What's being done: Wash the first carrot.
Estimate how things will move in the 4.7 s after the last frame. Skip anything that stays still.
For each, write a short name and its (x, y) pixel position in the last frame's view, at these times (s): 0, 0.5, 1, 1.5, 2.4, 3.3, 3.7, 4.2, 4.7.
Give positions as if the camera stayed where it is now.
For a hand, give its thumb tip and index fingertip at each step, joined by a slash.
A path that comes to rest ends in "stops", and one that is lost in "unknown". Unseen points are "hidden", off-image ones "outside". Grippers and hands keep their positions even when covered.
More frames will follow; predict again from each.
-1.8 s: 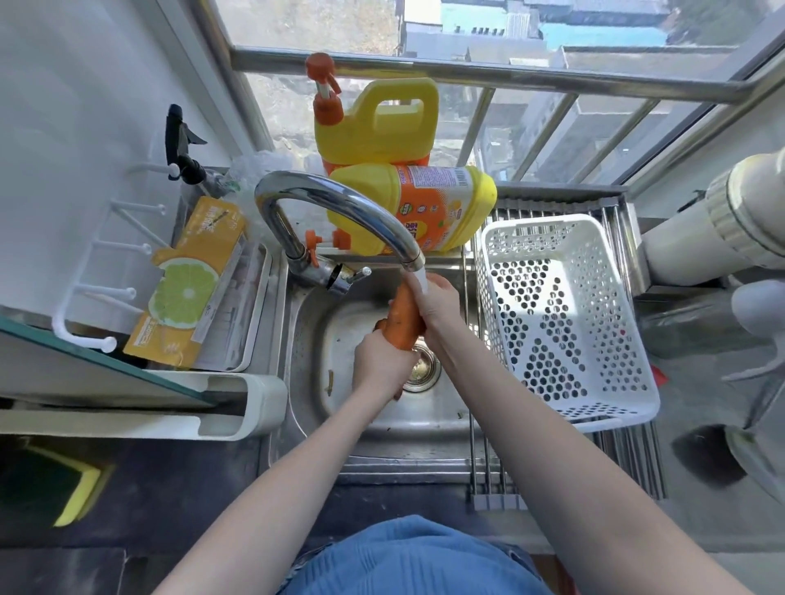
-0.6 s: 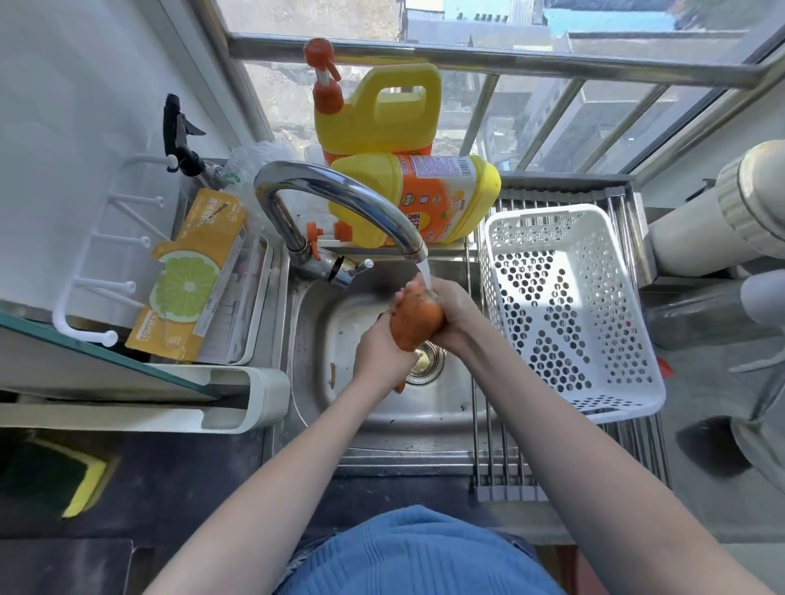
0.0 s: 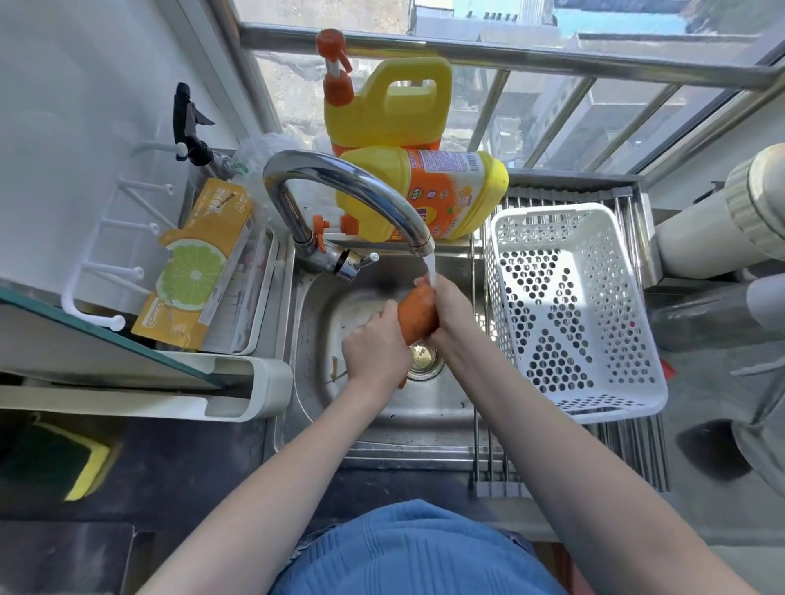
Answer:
large orange carrot with thin root tail: (413, 319) (414, 320) (400, 328) (413, 320) (401, 311) (414, 322) (412, 316) (446, 303) (435, 297)
left hand: (398, 333)/(394, 312) (408, 361)/(405, 340) (427, 344)/(423, 344) (435, 343)/(431, 338) (428, 331)/(420, 326) (436, 343)/(430, 342) (441, 337)/(434, 332) (430, 276)/(446, 279) (420, 252)/(463, 286)
right hand: (419, 275)/(414, 283) (418, 287)/(424, 291) (406, 274)/(405, 275) (421, 272)/(426, 264) (418, 251)/(418, 259) (409, 315)/(422, 268) (437, 258)/(421, 270) (458, 226)/(435, 249) (460, 228)/(449, 239)

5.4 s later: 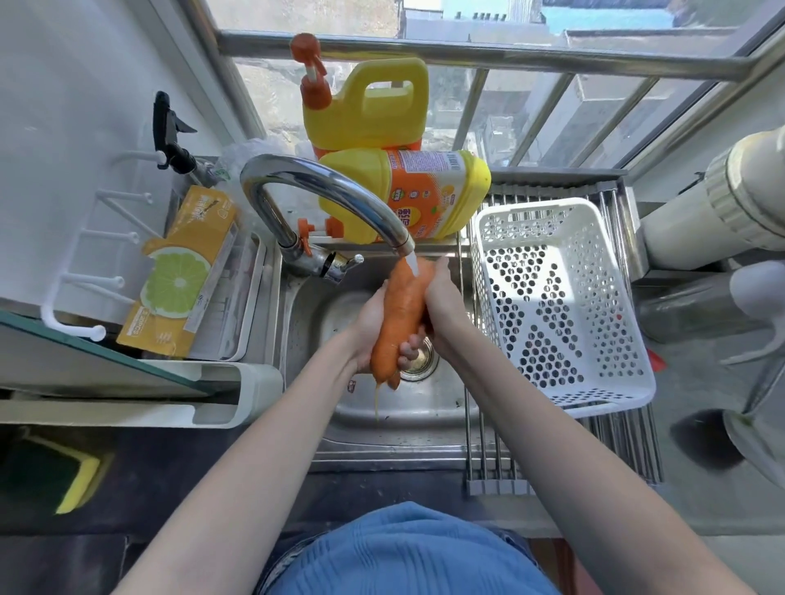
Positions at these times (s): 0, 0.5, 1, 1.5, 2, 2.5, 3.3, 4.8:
large orange carrot with thin root tail: (400, 317) (403, 318) (428, 316) (392, 322) (402, 318) (414, 320) (406, 327) (399, 304)
left hand: (399, 274)/(423, 331) (393, 270)/(425, 325) (436, 303)/(459, 338) (373, 291)/(409, 319) (395, 293)/(416, 325) (425, 315)/(433, 319) (409, 293)/(427, 329) (407, 341)/(397, 328)
right hand: (441, 254)/(405, 275) (397, 254)/(405, 263) (422, 308)/(414, 313) (380, 262)/(381, 271) (405, 250)/(396, 267) (423, 252)/(402, 268) (409, 266)/(394, 275) (403, 257)/(395, 271)

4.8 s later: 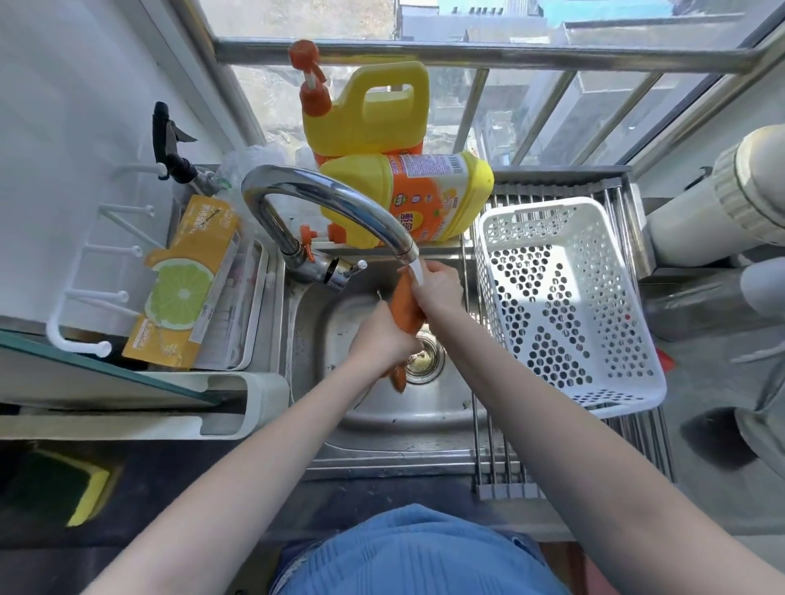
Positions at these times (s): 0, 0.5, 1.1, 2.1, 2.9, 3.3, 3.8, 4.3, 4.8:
large orange carrot with thin root tail: (404, 309) (432, 300) (427, 309) (392, 317) (398, 320) (394, 325) (384, 308) (398, 304) (398, 306)
left hand: (413, 346)/(402, 333) (463, 317)/(444, 312) (433, 275)/(425, 327) (397, 282)/(417, 332) (372, 336)/(379, 372) (407, 308)/(421, 335) (403, 322)/(410, 332) (412, 307)/(403, 325) (393, 285)/(413, 336)
right hand: (406, 262)/(398, 276) (431, 256)/(448, 255) (425, 265)/(445, 268) (396, 254)/(392, 262) (411, 248)/(403, 271) (405, 261)/(395, 270) (379, 246)/(371, 257) (408, 259)/(401, 263) (404, 237)/(387, 247)

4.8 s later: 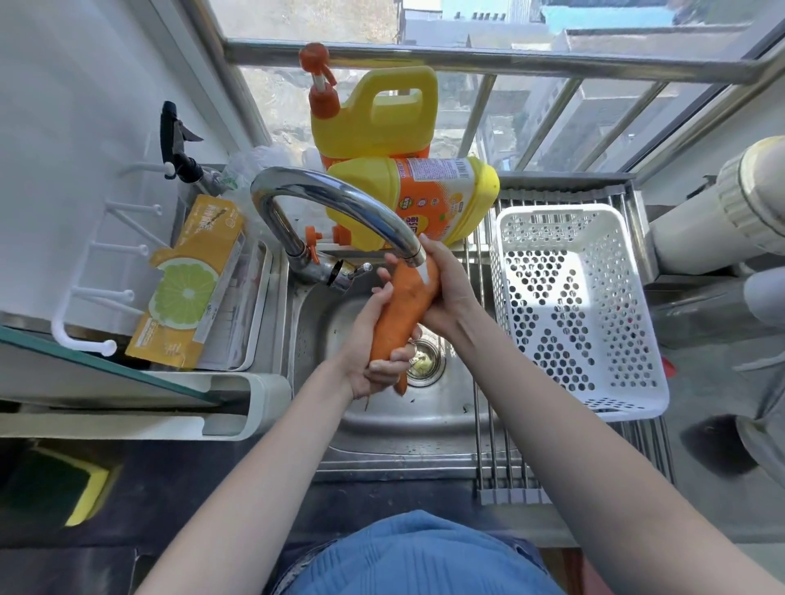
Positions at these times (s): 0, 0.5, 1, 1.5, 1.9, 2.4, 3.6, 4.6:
large orange carrot with thin root tail: (402, 309) (391, 324) (393, 327) (400, 332) (413, 321) (406, 313) (402, 327) (396, 327)
left hand: (398, 288)/(418, 339) (406, 288)/(409, 325) (383, 280)/(422, 329) (398, 293)/(409, 322) (430, 334)/(427, 323) (400, 337)/(389, 324) (421, 353)/(401, 336) (430, 332)/(422, 325)
right hand: (409, 240)/(392, 250) (387, 265)/(377, 277) (389, 287)/(382, 273) (395, 264)/(390, 277) (414, 248)/(403, 257) (404, 264)/(412, 275) (401, 266)/(400, 284) (393, 257)/(386, 285)

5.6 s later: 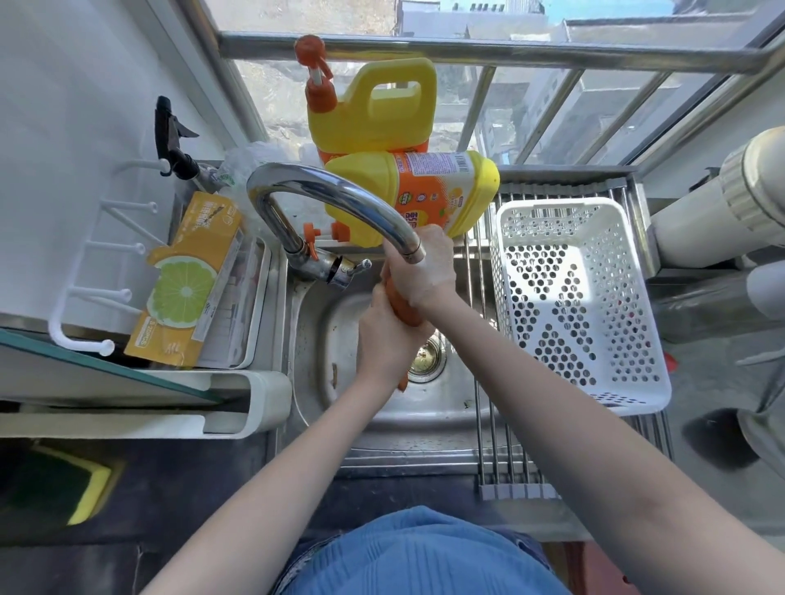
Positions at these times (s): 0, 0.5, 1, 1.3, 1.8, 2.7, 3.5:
left hand: (429, 313)/(399, 288) (432, 344)/(414, 339) (419, 341)/(399, 345) (413, 331)/(405, 333) (413, 331)/(398, 318) (405, 350)/(404, 328) (419, 381)/(420, 357)
right hand: (392, 248)/(391, 271) (421, 213)/(417, 246) (394, 261)/(388, 257) (420, 247)/(404, 263) (428, 252)/(413, 253) (404, 272)/(393, 278) (417, 259)/(407, 272)

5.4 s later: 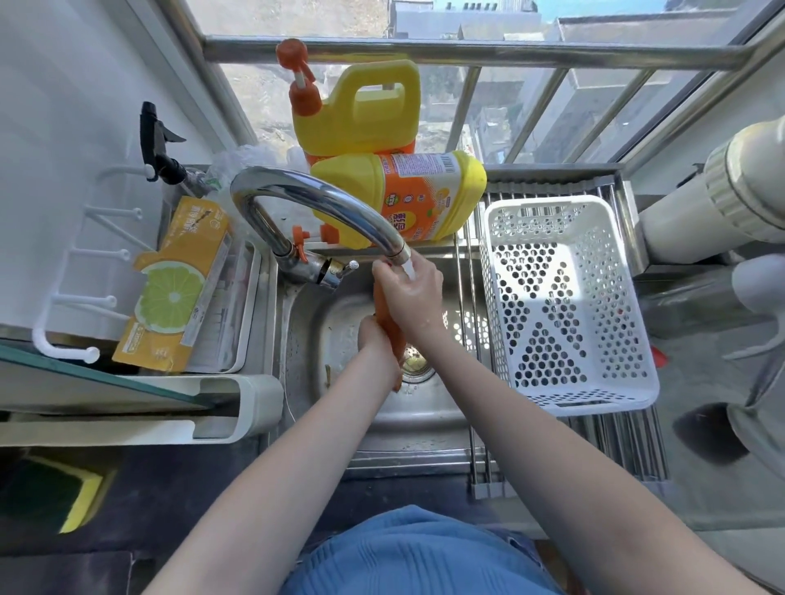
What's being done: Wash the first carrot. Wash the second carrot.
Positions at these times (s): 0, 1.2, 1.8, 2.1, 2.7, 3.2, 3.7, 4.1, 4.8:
large orange carrot with thin root tail: (388, 317) (418, 356) (404, 356) (415, 378) stops
smaller dark orange carrot: (396, 384) (396, 384) (396, 384) (374, 323) (349, 314) (361, 345) (364, 328) (366, 313) (349, 296)
left hand: (381, 322)/(397, 319) (367, 361)/(373, 366) (355, 373)/(362, 378) (338, 360)/(352, 361) (357, 305)/(359, 314) (422, 362)/(421, 354) (415, 339)/(413, 336) (421, 346)/(414, 339) (417, 355)/(419, 348)
right hand: (382, 266)/(386, 279) (398, 335)/(433, 331) (397, 340)/(424, 332) (377, 349)/(405, 332) (374, 322)/(388, 309) (384, 265)/(387, 281) (399, 265)/(393, 272) (394, 248)/(407, 261) (421, 236)/(372, 249)

